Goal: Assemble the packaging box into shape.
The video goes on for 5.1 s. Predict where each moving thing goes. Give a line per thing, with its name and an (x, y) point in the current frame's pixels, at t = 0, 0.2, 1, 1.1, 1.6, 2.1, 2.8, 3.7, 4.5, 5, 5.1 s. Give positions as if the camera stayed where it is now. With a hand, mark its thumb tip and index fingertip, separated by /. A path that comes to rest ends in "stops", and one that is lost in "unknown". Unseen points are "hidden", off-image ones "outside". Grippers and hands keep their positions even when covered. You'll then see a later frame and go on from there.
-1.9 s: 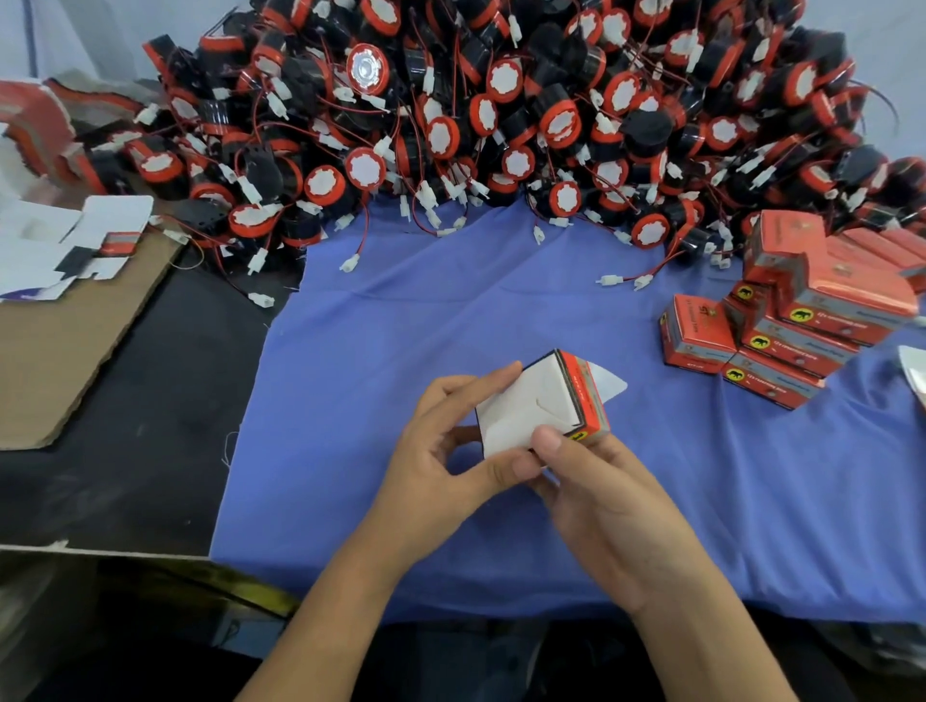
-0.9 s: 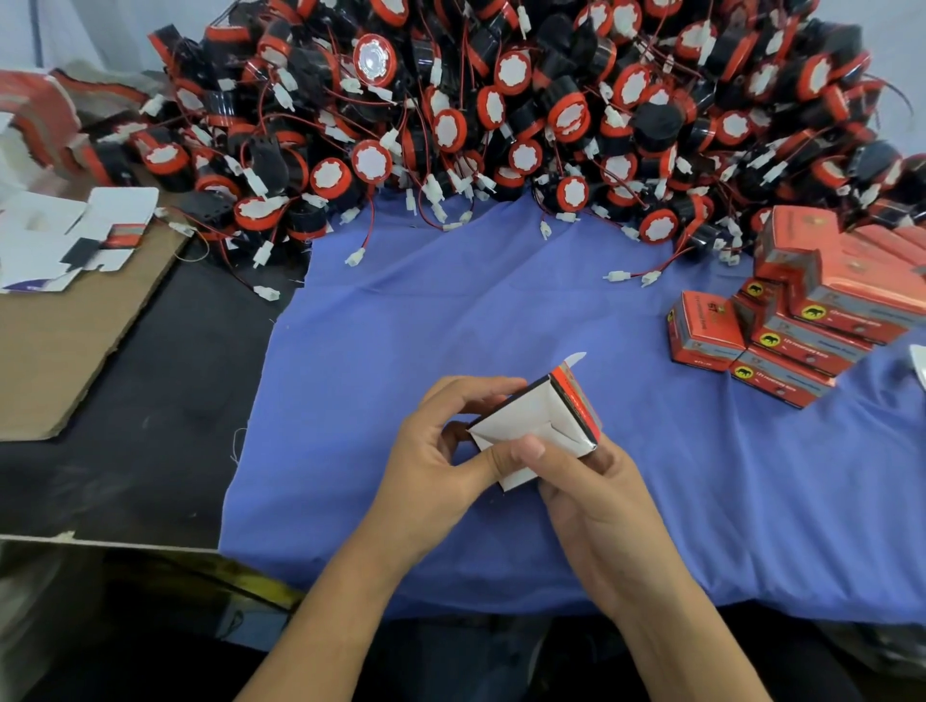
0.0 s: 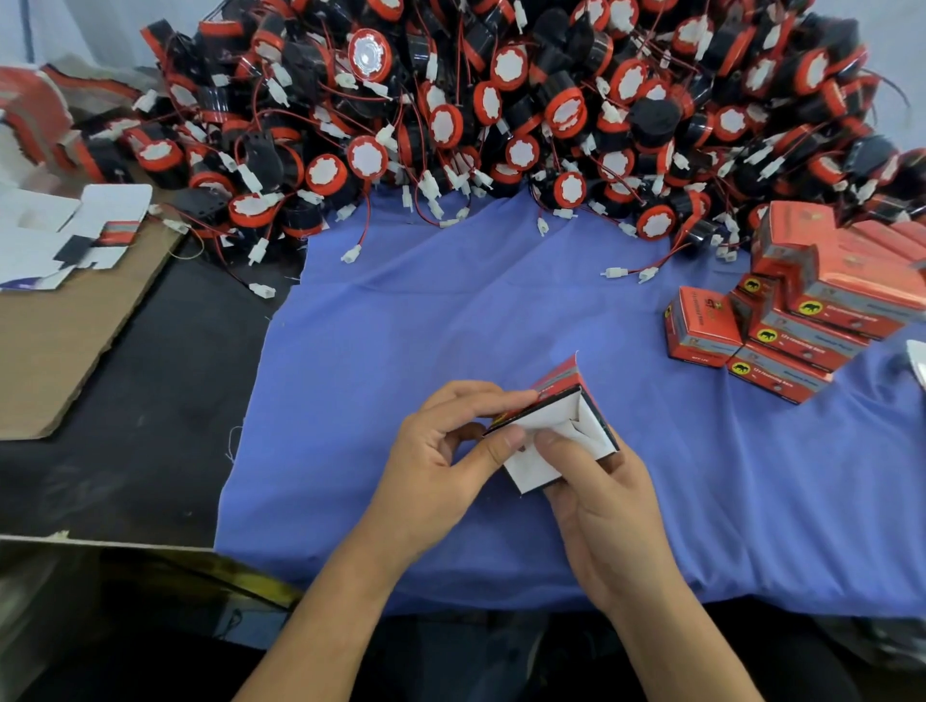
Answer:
red packaging box: (556, 428) (557, 429) (567, 439) (566, 440) (551, 399) (504, 410) (531, 375) (521, 417) (517, 422) stops
left hand: (519, 431)/(534, 395) (517, 428)/(534, 398) (542, 429)/(545, 393) (541, 438)/(546, 392) (521, 418)/(496, 348) (505, 414)/(470, 348) (557, 409)/(511, 315) (462, 386)/(473, 356) (473, 423)/(514, 353) (485, 420)/(516, 346) (487, 418)/(511, 358)
right hand: (542, 433)/(524, 399) (540, 436)/(530, 402) (563, 427)/(521, 395) (559, 425)/(517, 393) (610, 390)/(536, 367) (558, 445)/(529, 381) (519, 425)/(532, 350) (594, 411)/(573, 351) (582, 410)/(579, 335) (574, 403)/(546, 339) (569, 393)/(536, 356)

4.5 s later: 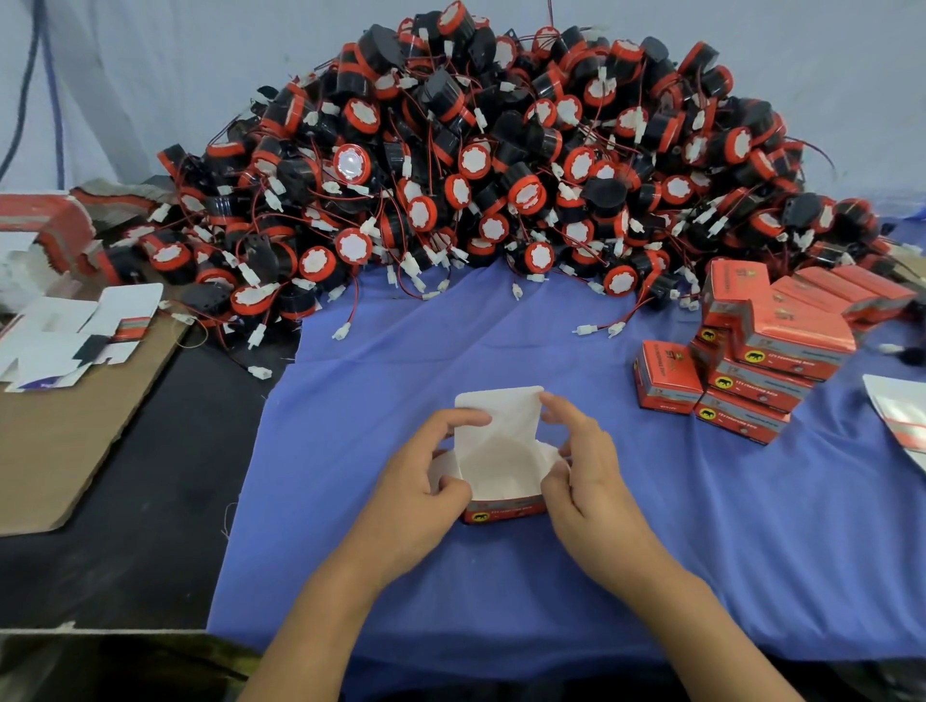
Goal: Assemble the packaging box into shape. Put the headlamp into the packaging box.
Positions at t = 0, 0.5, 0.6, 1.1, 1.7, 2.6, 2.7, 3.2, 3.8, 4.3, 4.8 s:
red and black wired headlamp: (421, 213) (421, 213) (421, 213) (421, 213) (422, 207) (457, 255) (472, 288) (500, 450) (502, 469) (482, 476) (478, 476)
left hand: (452, 487)/(486, 419) (462, 484)/(488, 411) (464, 481)/(486, 422) (437, 420)/(472, 355) (438, 243)/(429, 210) (486, 282)/(461, 228) (505, 322)/(474, 264) (521, 487)/(495, 429) (527, 485)/(503, 484) (507, 496)/(522, 466) (487, 496)/(496, 469)
right hand: (555, 466)/(540, 399) (549, 460)/(517, 401) (543, 451)/(510, 417) (572, 409)/(545, 373) (446, 244)/(449, 215) (527, 257)/(519, 255) (585, 262)/(573, 267) (575, 389)/(584, 395) (543, 414)/(530, 412) (499, 436)/(482, 441) (481, 443)/(475, 453)

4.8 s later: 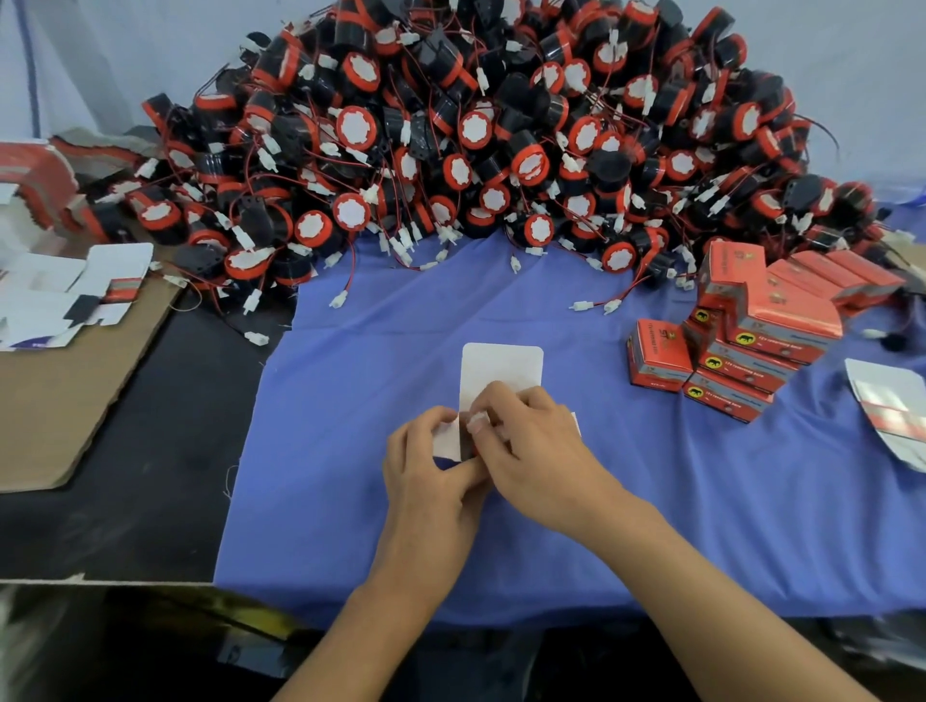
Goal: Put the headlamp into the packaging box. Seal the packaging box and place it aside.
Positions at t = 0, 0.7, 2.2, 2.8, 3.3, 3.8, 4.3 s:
red and black wired headlamp: (475, 446) (473, 442) (502, 446) hidden hidden hidden hidden
left hand: (482, 465)/(491, 440) (483, 475)/(478, 479) (468, 455)/(479, 444) (479, 486)/(480, 448) (479, 467)/(487, 442) (449, 496)/(466, 446) (473, 468)/(483, 427)
right hand: (479, 415)/(472, 425) (470, 440)/(461, 449) (520, 443)/(530, 409) (519, 468)/(522, 424) (526, 461)/(517, 429) (521, 473)/(511, 441) (519, 463)/(534, 421)

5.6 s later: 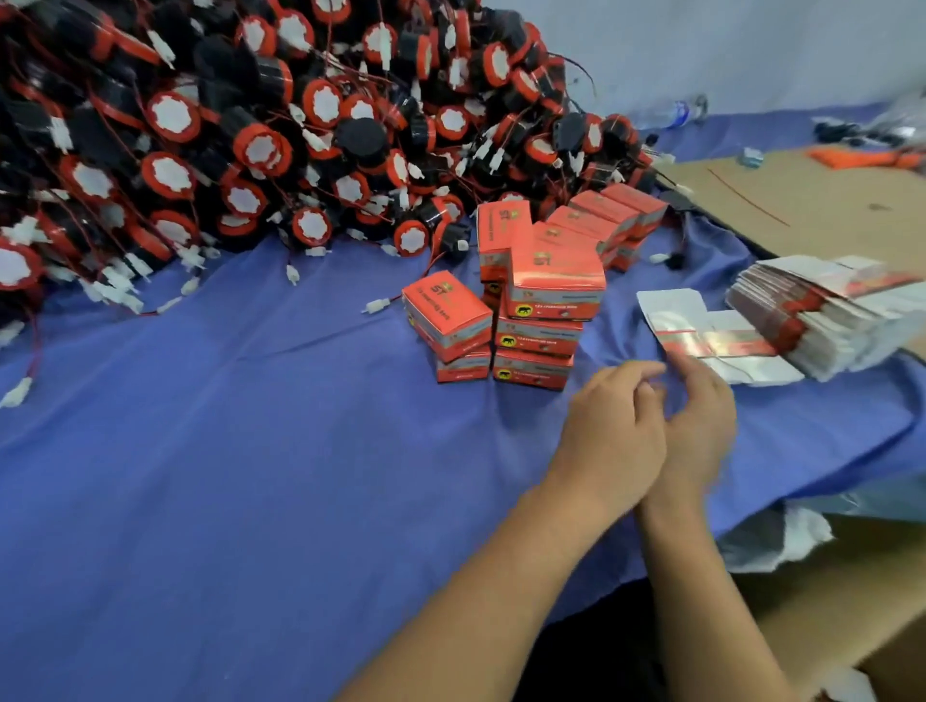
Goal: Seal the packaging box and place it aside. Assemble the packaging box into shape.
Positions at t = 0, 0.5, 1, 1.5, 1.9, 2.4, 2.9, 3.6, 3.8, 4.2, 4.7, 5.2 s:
red packaging box: (716, 342) (717, 346) (761, 314) (367, 447) (200, 588) (171, 618) (157, 590) (103, 625) (53, 666) (22, 680) outside outside
left hand: (642, 387)/(659, 371) (678, 357)/(659, 353) (673, 343)/(683, 331) (292, 469)/(246, 393) (131, 626)/(113, 565) (124, 644)/(105, 594) outside/(114, 560) outside/(59, 618) outside/(1, 616) outside outside/(18, 568) outside/(27, 622)
right hand: (652, 373)/(670, 353) (683, 388)/(685, 372) (717, 381)/(807, 364) (469, 556)/(504, 465) outside/(287, 500) (177, 675)/(253, 589) (227, 548)/(228, 524) (252, 449)/(186, 437) (238, 505)/(159, 498) (224, 517)/(153, 505) (184, 566)/(170, 564) (231, 595)/(106, 593)

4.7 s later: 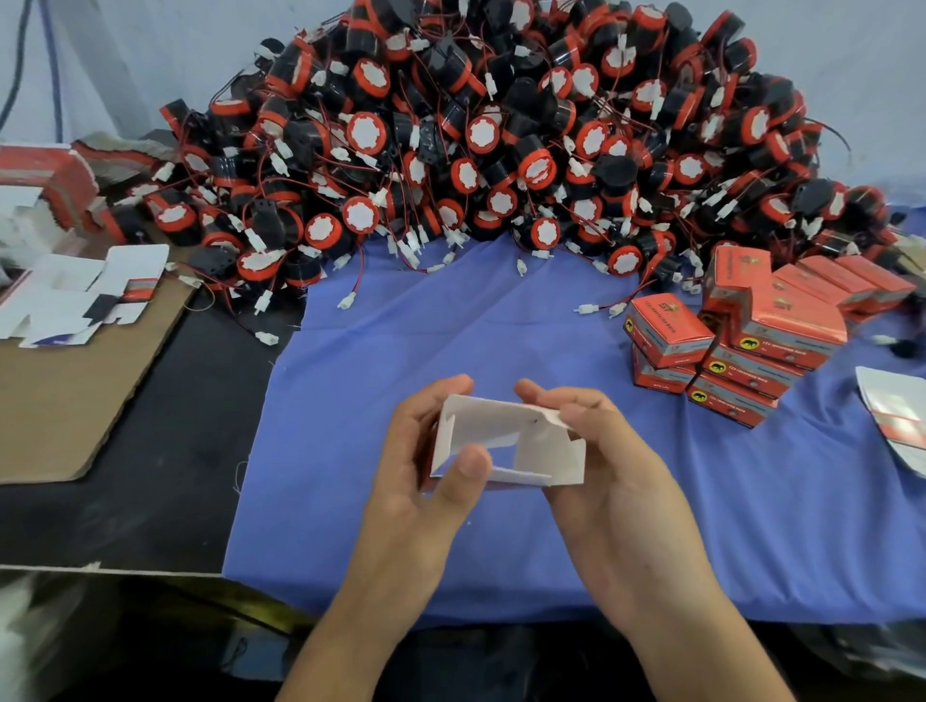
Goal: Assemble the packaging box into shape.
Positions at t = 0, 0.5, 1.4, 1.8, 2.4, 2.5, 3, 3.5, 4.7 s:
red packaging box: (503, 443) (506, 460) (483, 480) (480, 487) (510, 474) (506, 476) (479, 462) (475, 468) (515, 482)
left hand: (475, 443)/(467, 384) (447, 435)/(471, 412) (449, 427)/(479, 409) (449, 435)/(493, 426) (458, 454)/(481, 400) (462, 454)/(486, 412) (438, 450)/(472, 412) (441, 460)/(476, 440) (497, 491)/(525, 433)
right hand: (545, 417)/(527, 416) (542, 452)/(499, 416) (544, 444)/(501, 401) (524, 450)/(498, 415) (540, 448)/(523, 421) (539, 433)/(515, 420) (522, 448)/(503, 399) (526, 471)/(502, 476) (510, 489)/(525, 430)

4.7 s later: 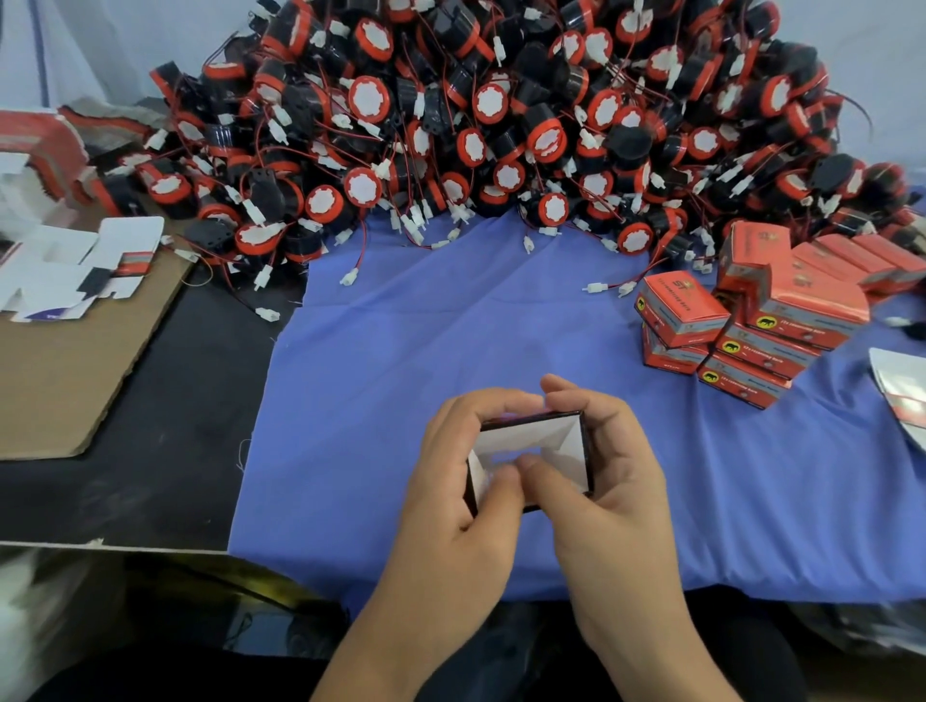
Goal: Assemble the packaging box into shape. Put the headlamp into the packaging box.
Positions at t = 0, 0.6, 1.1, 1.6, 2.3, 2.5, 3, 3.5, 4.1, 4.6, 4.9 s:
red packaging box: (530, 460) (506, 492) (519, 463) (525, 464) (523, 466) (520, 437) (507, 423) (504, 443) (505, 450) (505, 450) hidden
left hand: (511, 469)/(542, 410) (493, 441)/(510, 429) (505, 432)/(511, 388) (480, 425)/(508, 392) (476, 422)/(509, 410) (521, 450)/(488, 397) (477, 464)/(478, 396) (452, 430)/(468, 432) (431, 370)/(444, 356) (515, 259)/(523, 238) (528, 237)/(535, 209)
right hand: (523, 468)/(541, 407) (555, 435)/(552, 418) (513, 445)/(525, 418) (518, 471)/(534, 398) (510, 494)/(546, 380) (498, 502)/(541, 372) (549, 427)/(572, 378) (575, 450)/(562, 417) (613, 402)/(609, 363) (535, 279)/(555, 254) (536, 243)/(571, 212)

